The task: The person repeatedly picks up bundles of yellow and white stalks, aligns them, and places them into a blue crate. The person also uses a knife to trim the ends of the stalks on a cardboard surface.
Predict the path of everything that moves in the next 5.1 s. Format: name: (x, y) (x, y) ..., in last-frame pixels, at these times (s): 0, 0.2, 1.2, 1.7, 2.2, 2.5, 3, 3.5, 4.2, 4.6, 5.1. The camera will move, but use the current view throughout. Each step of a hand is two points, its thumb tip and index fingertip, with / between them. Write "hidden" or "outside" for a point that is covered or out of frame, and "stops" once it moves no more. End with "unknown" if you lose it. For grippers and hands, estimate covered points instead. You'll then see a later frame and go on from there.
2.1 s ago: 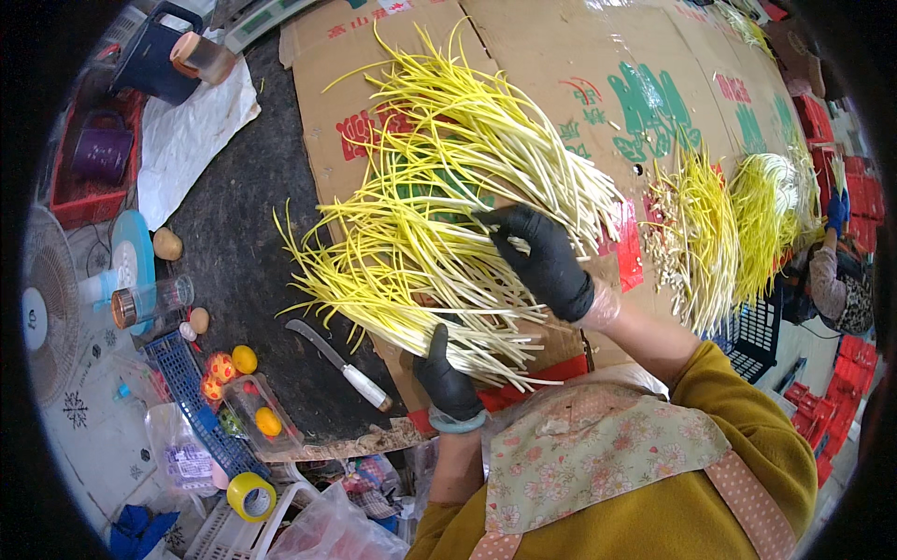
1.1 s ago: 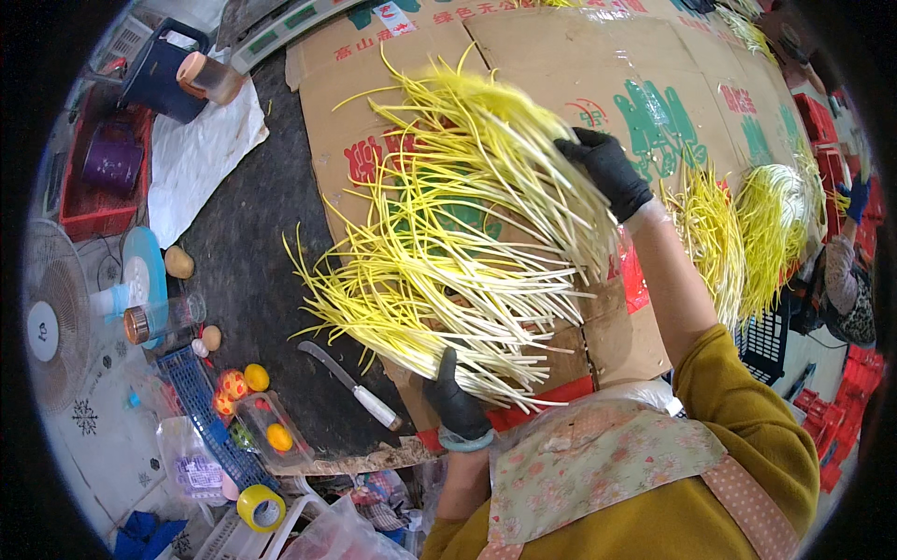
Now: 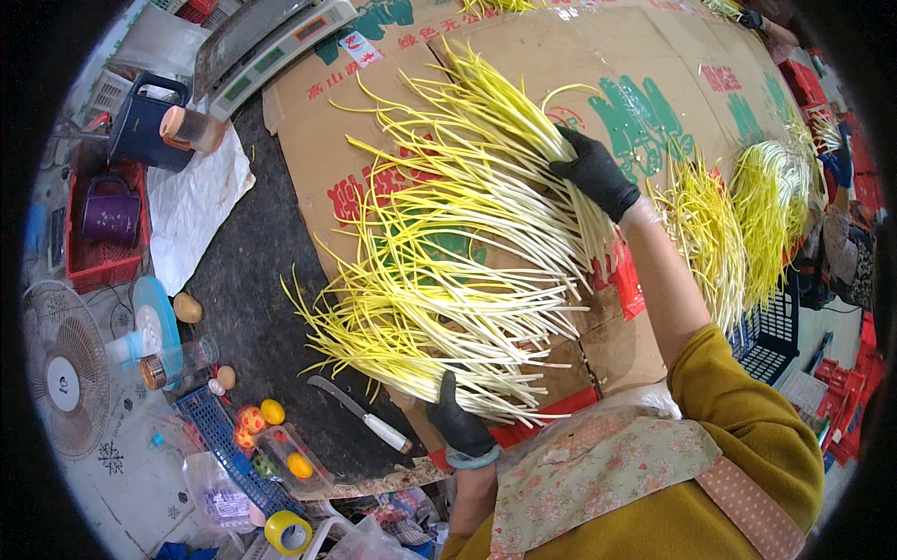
loose bunch of yellow and white stalks: (460, 252) (459, 251) (452, 260) (437, 289) (414, 328) (421, 331) (523, 294) outside outside (530, 4) outside
left hand: (446, 378)/(449, 366) (446, 378)/(449, 366) (454, 377)/(451, 364) (452, 386)/(445, 368) (436, 364)/(438, 342) (429, 335)/(455, 314) (477, 261)/(523, 244) outside (596, 34)/outside (562, 91)/(523, 39) (495, 100)/(484, 71)
right hand: (546, 170)/(553, 130) (552, 164)/(553, 131) (566, 162)/(555, 145) (534, 195)/(526, 167) (469, 357)/(453, 308) (446, 344)/(444, 332) (502, 296)/(477, 267) (699, 24)/outside (569, 72)/outside (557, 92)/(559, 5) (524, 97)/(520, 13)

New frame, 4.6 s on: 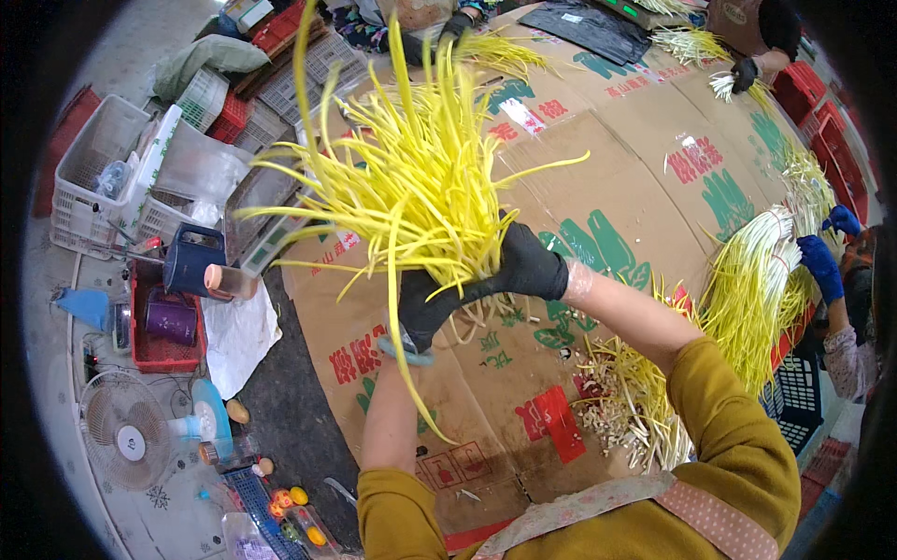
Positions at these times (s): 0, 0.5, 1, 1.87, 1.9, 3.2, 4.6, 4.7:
loose bunch of yellow and white stalks: (428, 210) (401, 194) (419, 161) (669, 99) stops
banded bundle of yellow and white stalks: (743, 283) (743, 283) (743, 283) (743, 283) (743, 283) (748, 268) (432, 509) (432, 509)
curved knife with white handle: (350, 500) (350, 500) (350, 500) (350, 500) (350, 500) (350, 500) (338, 521) (399, 500)
left hand: (475, 283)/(445, 230) (438, 284)/(427, 258) (424, 180)/(442, 160) (570, 185)/(592, 186) (551, 199)/(575, 197) (527, 456)/(505, 433) (369, 529)/(364, 518) (417, 517)/(406, 504)
right hand: (462, 294)/(459, 195) (445, 293)/(435, 206) (446, 269)/(444, 133) (714, 170)/(722, 133) (726, 179)/(734, 143) (717, 244)/(729, 249) (515, 513)/(503, 496) (490, 515)/(477, 491)

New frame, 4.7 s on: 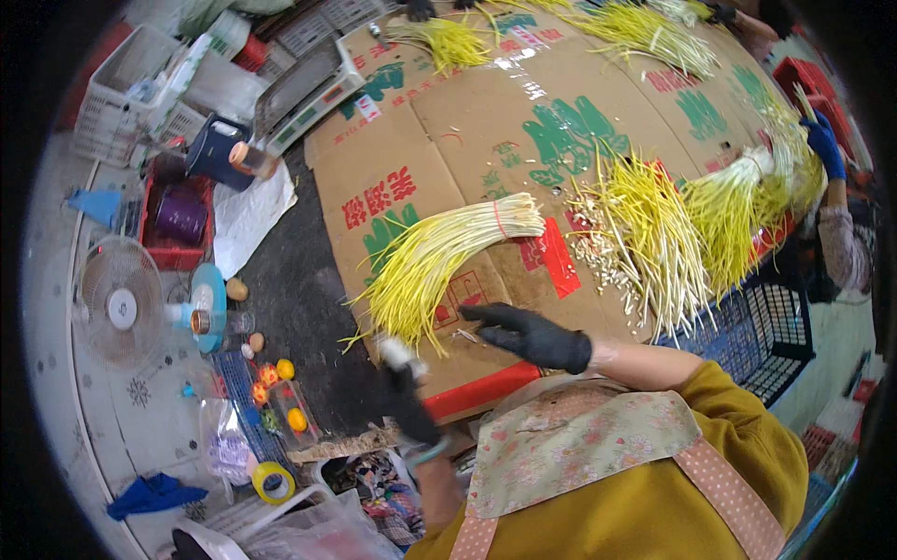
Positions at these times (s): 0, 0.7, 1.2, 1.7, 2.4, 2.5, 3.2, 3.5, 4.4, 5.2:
banded bundle of yellow and white stalks: (442, 245) (452, 237) (474, 248) (471, 252) (457, 252) (447, 236) (434, 225) (432, 231) (453, 252) (420, 219)
curved knife with white handle: (388, 347) (636, 277) (556, 242) (555, 241) (585, 281) (606, 287) (556, 213) (563, 146) (424, 143) (586, 185)
left hand: (405, 372)/(394, 359) (496, 249)/(489, 212) (516, 254)/(500, 218) (514, 254)/(497, 222) (508, 261)/(500, 214) (505, 253)/(505, 208) (457, 253)/(456, 197) (455, 253)/(454, 204) (459, 267)/(464, 236) (473, 277)/(435, 230)
right hand: (484, 340)/(470, 320) (630, 301)/(625, 308) (551, 275)/(558, 265) (551, 269)/(560, 275) (586, 299)/(592, 305) (607, 305)/(608, 312) (574, 234)/(584, 219) (581, 182)/(585, 163) (445, 154)/(447, 148) (568, 231)/(566, 213)

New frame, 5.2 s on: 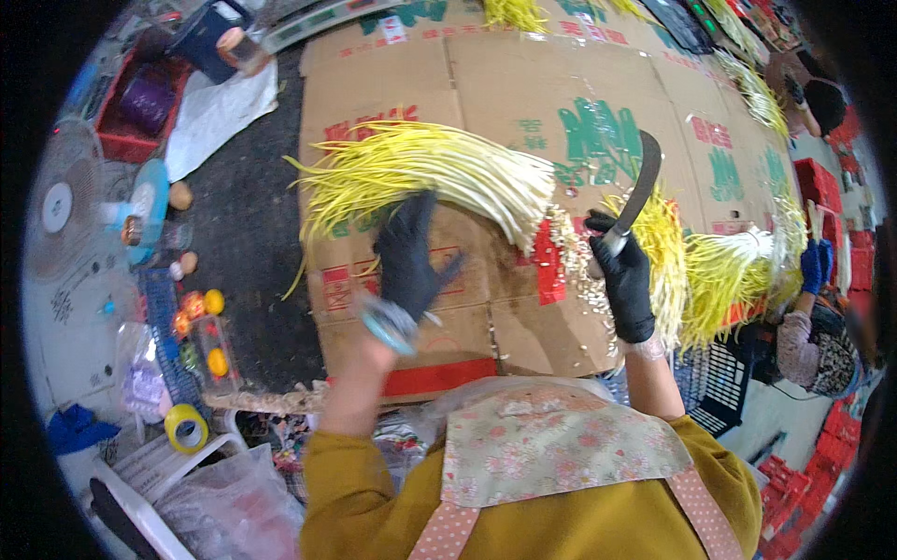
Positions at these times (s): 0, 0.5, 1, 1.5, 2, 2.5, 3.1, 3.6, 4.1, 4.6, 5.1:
banded bundle of yellow and white stalks: (428, 165) (428, 165) (428, 165) (426, 186) (420, 191) (427, 190) (431, 199) (432, 198) (420, 201) stops
curved knife with white handle: (631, 213) (263, 343) (259, 322) stops
left hand: (463, 256)/(442, 191) (301, 355)/(287, 351) (360, 271)/(331, 247) (459, 237)/(478, 204) (451, 289)/(463, 254) (450, 294)/(449, 265) (446, 326)/(460, 290) (428, 337)/(434, 294) (412, 290)/(344, 274) (406, 312)/(354, 293) (399, 309)/(361, 290)
right hand: (584, 245)/(587, 225) (413, 367)/(385, 343) (574, 286)/(586, 251) (575, 241)/(574, 215) (491, 193)/(478, 185) (447, 249)/(447, 230) (614, 252)/(619, 228) (680, 276)/(687, 262) (444, 252)/(442, 233) (421, 327)/(424, 316) (453, 285)/(455, 261)

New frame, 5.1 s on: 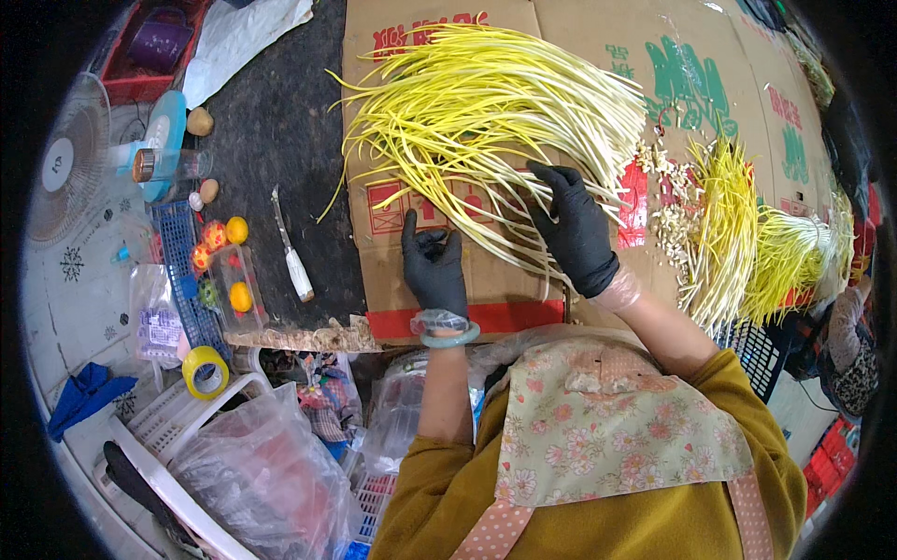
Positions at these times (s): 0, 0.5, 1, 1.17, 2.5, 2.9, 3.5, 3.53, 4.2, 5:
banded bundle of yellow and white stalks: (491, 119) (493, 117) (494, 110) (491, 106) (494, 119) (487, 106) (501, 92) stops
small bunch of sorted yellow and white stalks: hidden hidden hidden hidden hidden hidden (442, 256) (442, 257) (446, 254) (466, 237)
left hand: (456, 234)/(413, 210) (466, 226)/(422, 199) (465, 216)/(421, 197) (464, 219)/(421, 192) (418, 237)/(430, 232) (423, 240)/(434, 235) (439, 270)/(438, 256) (440, 270)/(438, 256) (436, 267)/(438, 259) (432, 267)/(428, 258)
right hand: (526, 211)/(530, 184) (508, 235)/(505, 224) (776, 254)/(771, 239) (736, 279)/(744, 267) (542, 184)/(542, 150) (494, 211)/(490, 176) (501, 238)/(492, 203) (512, 214)/(507, 179) (540, 208)/(526, 186) (534, 296)/(509, 275)

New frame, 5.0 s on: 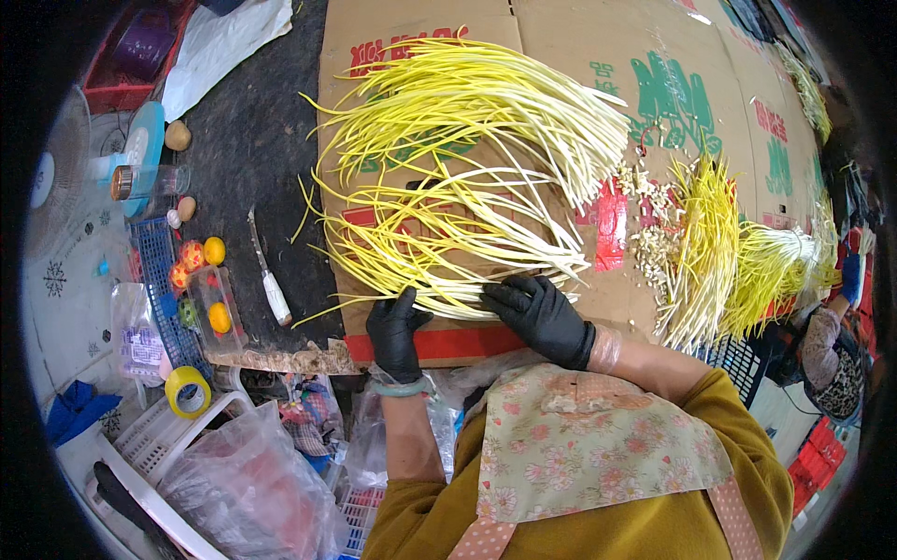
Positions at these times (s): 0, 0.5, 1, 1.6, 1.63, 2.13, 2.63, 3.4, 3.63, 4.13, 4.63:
small bunch of sorted yellow and white stalks: (442, 259) (441, 262) (437, 264) (430, 261) (431, 261) (431, 275) (439, 269) (441, 287) stops
left hand: (408, 291)/(404, 280) (406, 291)/(406, 282) (407, 288)/(406, 277) (408, 288)/(407, 277) (408, 288)/(407, 277) (409, 318)/(411, 304) (449, 341)/(385, 332) (502, 318)/(477, 276) stops
right hand: (510, 319)/(485, 299) (488, 307)/(471, 276) (520, 201)/(520, 157) (503, 237)/(495, 211) (495, 252)/(486, 227) (477, 317)/(452, 302) (512, 199)/(507, 164) (549, 81)/(551, 65) (552, 64)/(550, 53) (549, 102)/(529, 88) (551, 66)/(530, 40)

